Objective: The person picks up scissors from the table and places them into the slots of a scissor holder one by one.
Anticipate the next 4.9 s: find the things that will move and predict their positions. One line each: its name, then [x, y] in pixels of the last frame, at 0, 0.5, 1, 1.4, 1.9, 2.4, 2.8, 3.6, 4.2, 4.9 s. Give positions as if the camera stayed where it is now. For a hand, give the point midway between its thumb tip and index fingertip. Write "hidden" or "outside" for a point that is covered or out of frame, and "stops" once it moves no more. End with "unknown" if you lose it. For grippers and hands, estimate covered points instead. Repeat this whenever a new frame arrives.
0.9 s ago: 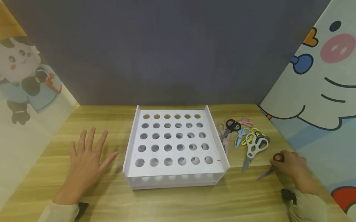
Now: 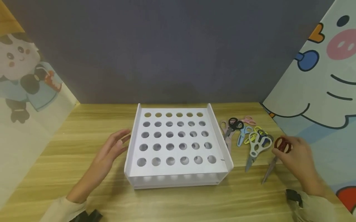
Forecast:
red-handled scissors: [278, 155] [274, 143] [264, 131] [256, 114] [248, 101] [222, 103] [217, 105] [202, 114] [201, 111] [201, 111]
white perforated scissor holder: [177, 146] [177, 146] [176, 148] [175, 151] [177, 154] [181, 152] stops
left hand: [123, 137] [135, 138] [135, 141] [133, 144] [134, 148] [139, 146] unknown
right hand: [282, 145] [282, 136] [272, 123] [266, 102] [258, 92] [229, 97] [220, 100] [206, 111] [229, 103] [237, 121]

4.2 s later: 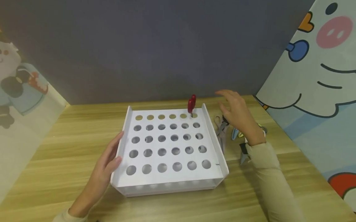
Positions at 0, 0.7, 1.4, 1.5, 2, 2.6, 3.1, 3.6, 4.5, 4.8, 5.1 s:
black-handled scissors: [224, 125] [225, 122] [223, 123] [224, 123] [222, 122] [225, 119] [226, 115] [225, 112] [228, 104] [231, 99] [232, 94]
right hand: [219, 98] [229, 116] [226, 120] [226, 120] [223, 122] [226, 114] [228, 109] [227, 107] [231, 98] [235, 94] [238, 90]

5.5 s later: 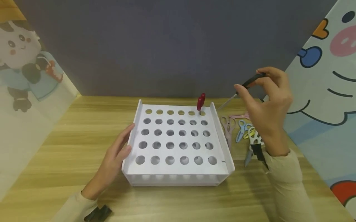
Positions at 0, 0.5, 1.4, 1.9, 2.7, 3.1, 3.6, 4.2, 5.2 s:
black-handled scissors: [242, 88] [219, 82] [186, 92] [183, 104] [181, 107] stops
right hand: [245, 86] [224, 70] [182, 86] [179, 102] [189, 106] [207, 109] [222, 105] [228, 117] [225, 123]

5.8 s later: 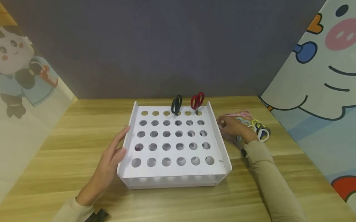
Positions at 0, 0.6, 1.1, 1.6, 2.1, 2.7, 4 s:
large pale pink scissors: [228, 132] [228, 124] [232, 113] [233, 105] [237, 95] [240, 87] [165, 84]
right hand: [222, 128] [227, 119] [232, 111] [232, 102] [237, 93] [235, 87] [159, 71]

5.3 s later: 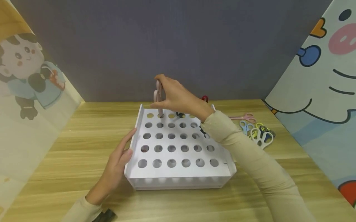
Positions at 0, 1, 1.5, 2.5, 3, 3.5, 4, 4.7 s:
white-handled scissors: [261, 144] [261, 144] [261, 144] [261, 144] [259, 145] [261, 145] [259, 137] [250, 124]
right hand: [153, 93] [167, 92] [196, 103] [261, 122] [264, 133] [265, 135] [262, 123] [256, 111]

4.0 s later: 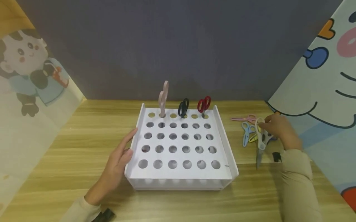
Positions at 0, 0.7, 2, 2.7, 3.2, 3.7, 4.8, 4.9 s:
white-handled scissors: [261, 143] [252, 131] hidden [258, 101] [225, 116] [217, 121] [215, 124] [215, 124]
right hand: [265, 125] [259, 113] [259, 96] [272, 88] [234, 105] [217, 112] [213, 118] [213, 119]

